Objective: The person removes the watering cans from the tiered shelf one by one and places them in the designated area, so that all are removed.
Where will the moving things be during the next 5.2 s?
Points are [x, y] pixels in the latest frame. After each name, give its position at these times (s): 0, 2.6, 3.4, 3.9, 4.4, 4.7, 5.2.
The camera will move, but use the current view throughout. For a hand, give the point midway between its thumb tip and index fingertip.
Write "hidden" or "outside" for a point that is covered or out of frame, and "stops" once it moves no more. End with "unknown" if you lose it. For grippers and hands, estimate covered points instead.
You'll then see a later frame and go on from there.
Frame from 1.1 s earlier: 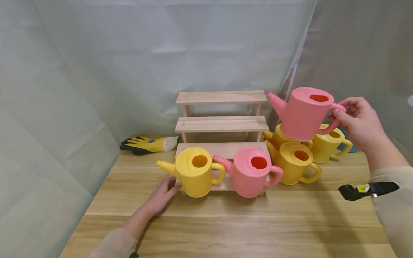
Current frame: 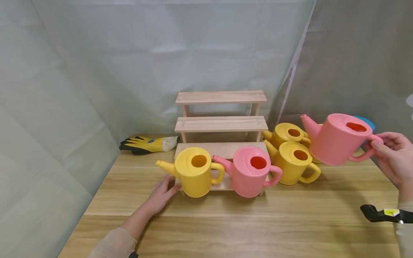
pink watering can: [339, 139] [336, 166] [342, 165] stops
right hand: [368, 139] [364, 166] [354, 142] [314, 133] [281, 148] [272, 155] [263, 161]

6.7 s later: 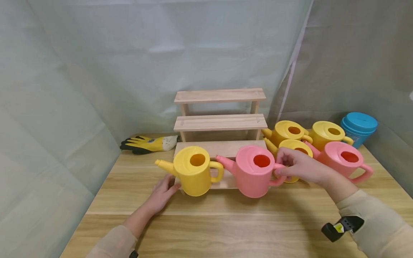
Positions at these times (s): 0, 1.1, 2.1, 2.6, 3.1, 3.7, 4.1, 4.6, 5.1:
pink watering can: [254, 171] [303, 185] [305, 191] stops
right hand: [270, 170] [321, 180] [319, 194] [319, 193] [322, 185] [301, 168] [273, 165] [237, 170] [217, 170]

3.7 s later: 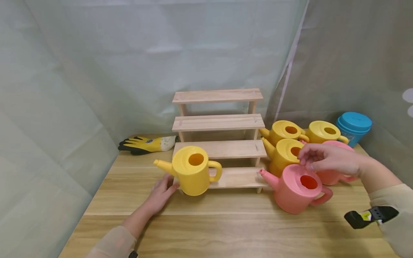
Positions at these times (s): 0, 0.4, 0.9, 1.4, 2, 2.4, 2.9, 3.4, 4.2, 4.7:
yellow watering can: [192, 171] [192, 171] [192, 171] [192, 171] [192, 170] [194, 170] [202, 170] [223, 160] [277, 146] [314, 146]
right hand: [298, 166] [270, 163] [235, 169] [215, 169] [204, 167] [205, 166] [212, 163] [236, 152] [296, 136] [336, 137]

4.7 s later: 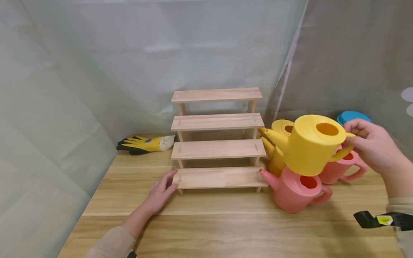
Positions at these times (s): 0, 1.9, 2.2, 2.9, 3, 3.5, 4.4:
yellow watering can: [313, 145] hidden hidden [358, 194] [357, 195] [355, 193] [354, 193]

